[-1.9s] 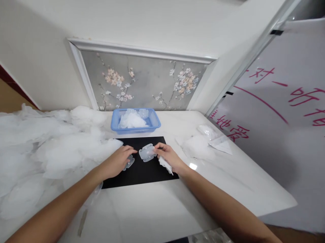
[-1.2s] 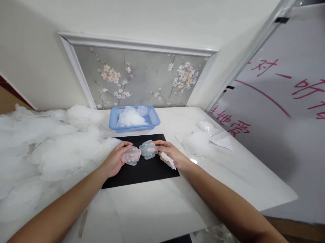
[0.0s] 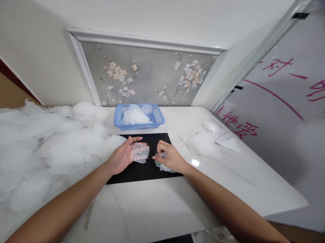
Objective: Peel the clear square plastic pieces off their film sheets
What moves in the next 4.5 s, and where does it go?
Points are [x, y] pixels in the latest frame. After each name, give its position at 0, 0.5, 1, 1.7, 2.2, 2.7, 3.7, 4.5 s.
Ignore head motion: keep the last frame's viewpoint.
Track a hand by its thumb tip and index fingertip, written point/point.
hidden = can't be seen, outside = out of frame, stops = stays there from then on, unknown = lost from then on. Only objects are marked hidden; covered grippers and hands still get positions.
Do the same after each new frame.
bunch of clear plastic pieces: [165, 165] [170, 163] [172, 160] [172, 161] [164, 162] [164, 165] [173, 163] [173, 164]
clear square plastic piece: [140, 153] [151, 152] [151, 152] [152, 151] hidden hidden hidden hidden
clear square plastic piece: hidden [120, 159] [120, 160] [137, 150] [141, 152] [148, 150] [152, 152] [151, 153]
left hand: [132, 136]/[141, 139] [127, 152]/[131, 153] [128, 152]/[126, 153] [134, 139]/[139, 140] [129, 134]/[142, 139] [140, 150]/[143, 146] [125, 138]/[131, 137] [120, 136]/[130, 137]
right hand: [153, 157]/[161, 156] [155, 149]/[152, 147] [158, 150]/[152, 146] [157, 150]/[153, 145] [158, 152]/[162, 154] [154, 149]/[153, 150] [161, 157]/[153, 148] [157, 155]/[153, 148]

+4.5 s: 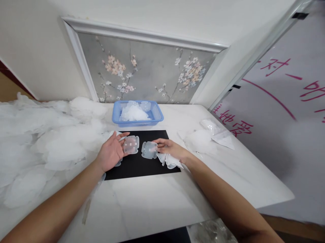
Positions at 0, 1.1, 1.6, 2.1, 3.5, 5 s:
bunch of clear plastic pieces: [170, 160] [167, 159] [160, 136] [141, 113] hidden hidden
clear square plastic piece: [149, 150] [151, 153] [148, 133] hidden hidden hidden
clear square plastic piece: [131, 144] [131, 145] [132, 147] [132, 149] [153, 143] [154, 145]
left hand: [118, 132]/[128, 134] [118, 132]/[129, 134] [119, 133]/[129, 136] [119, 134]/[129, 137] [125, 136]/[125, 135] [129, 144]/[134, 135]
right hand: [155, 152]/[151, 145] [155, 150]/[157, 148] [151, 124]/[153, 124] [144, 104]/[143, 105] [160, 142]/[156, 137] [165, 152]/[156, 137]

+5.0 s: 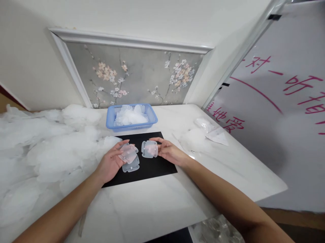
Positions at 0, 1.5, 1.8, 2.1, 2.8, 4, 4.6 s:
clear square plastic piece: [128, 153] [129, 155] [129, 157] [129, 158] [130, 157] [133, 160] [135, 159]
left hand: [124, 150]/[128, 141] [130, 154]/[130, 142] [130, 152]/[131, 146] [133, 160]/[133, 146] [130, 150]/[133, 146] [115, 142]/[134, 142] [116, 142]/[136, 143]
right hand: [160, 155]/[151, 141] [154, 146]/[156, 145] [154, 147]/[152, 142] [155, 147]/[152, 142] [153, 148]/[150, 151] [144, 163]/[136, 160] [142, 164]/[139, 152]

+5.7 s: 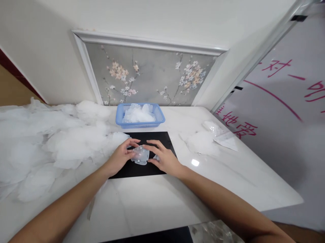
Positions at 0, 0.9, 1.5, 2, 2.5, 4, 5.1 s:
clear square plastic piece: [141, 155] [153, 151] [154, 149] hidden hidden hidden hidden
bunch of clear plastic pieces: [157, 158] [173, 158] [173, 157] [169, 156] [159, 158] [173, 161] [158, 158]
clear square plastic piece: hidden [126, 142] [137, 144] [140, 150] [142, 151] [153, 153] hidden
clear square plastic piece: hidden hidden hidden hidden hidden [133, 153] [141, 156]
left hand: [138, 153]/[139, 143] [130, 148]/[132, 145] [134, 141]/[134, 146] [131, 138]/[140, 142] [131, 137]/[141, 143] [134, 144]/[135, 144] [130, 137]/[142, 143]
right hand: [151, 158]/[143, 147] [158, 150]/[155, 145] [159, 149]/[156, 145] [160, 143]/[169, 149] [151, 159]/[145, 149] [158, 148]/[155, 145] [151, 160]/[144, 145]

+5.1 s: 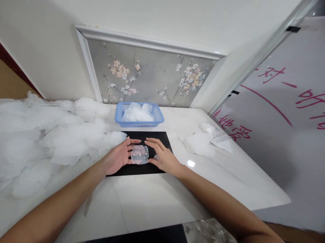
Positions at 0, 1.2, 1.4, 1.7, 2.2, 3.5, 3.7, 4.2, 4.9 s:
bunch of clear plastic pieces: [156, 157] [171, 160] [169, 160] [163, 161] [160, 166] [170, 162] [170, 162] [166, 162] [166, 163]
clear square plastic piece: [140, 155] [152, 150] [152, 150] hidden hidden hidden hidden hidden hidden
clear square plastic piece: hidden [133, 144] [133, 147] [137, 150] [142, 153] [151, 152] [150, 152] hidden hidden
clear square plastic piece: hidden hidden hidden hidden hidden [132, 149] [132, 149] [134, 150] [146, 152]
left hand: [129, 135]/[141, 142] [132, 142]/[131, 148] [132, 140]/[130, 148] [131, 139]/[137, 141] [133, 140]/[138, 140] [126, 139]/[130, 139] [127, 139]/[131, 139] [127, 138]/[133, 140] [100, 175]/[112, 167]
right hand: [149, 159]/[143, 144] [158, 147]/[155, 144] [158, 147]/[155, 144] [156, 146]/[162, 152] [150, 151]/[149, 152] [159, 151]/[152, 145] [159, 151]/[152, 146] [155, 145]/[161, 152] [150, 153]/[150, 149]

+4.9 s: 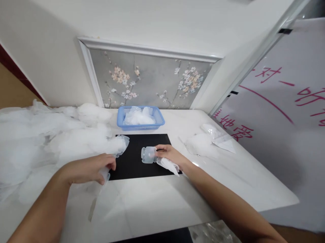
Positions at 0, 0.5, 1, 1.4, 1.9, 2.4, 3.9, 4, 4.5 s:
clear square plastic piece: [104, 175] [112, 172] [129, 145] [135, 150] [146, 152] [151, 153] stops
left hand: [104, 178]/[115, 170] [114, 167]/[114, 168] [125, 140]/[125, 137] [126, 139]/[132, 140] [130, 148]/[133, 144] [112, 139]/[113, 134] [137, 154]/[138, 148] stops
right hand: [153, 155]/[152, 152] [160, 159]/[154, 150] [159, 158]/[154, 149] [159, 146]/[156, 150] [153, 152]/[155, 154] [157, 153]/[155, 149] [163, 156]/[156, 149] [165, 157]/[155, 149] [166, 159]/[155, 147]

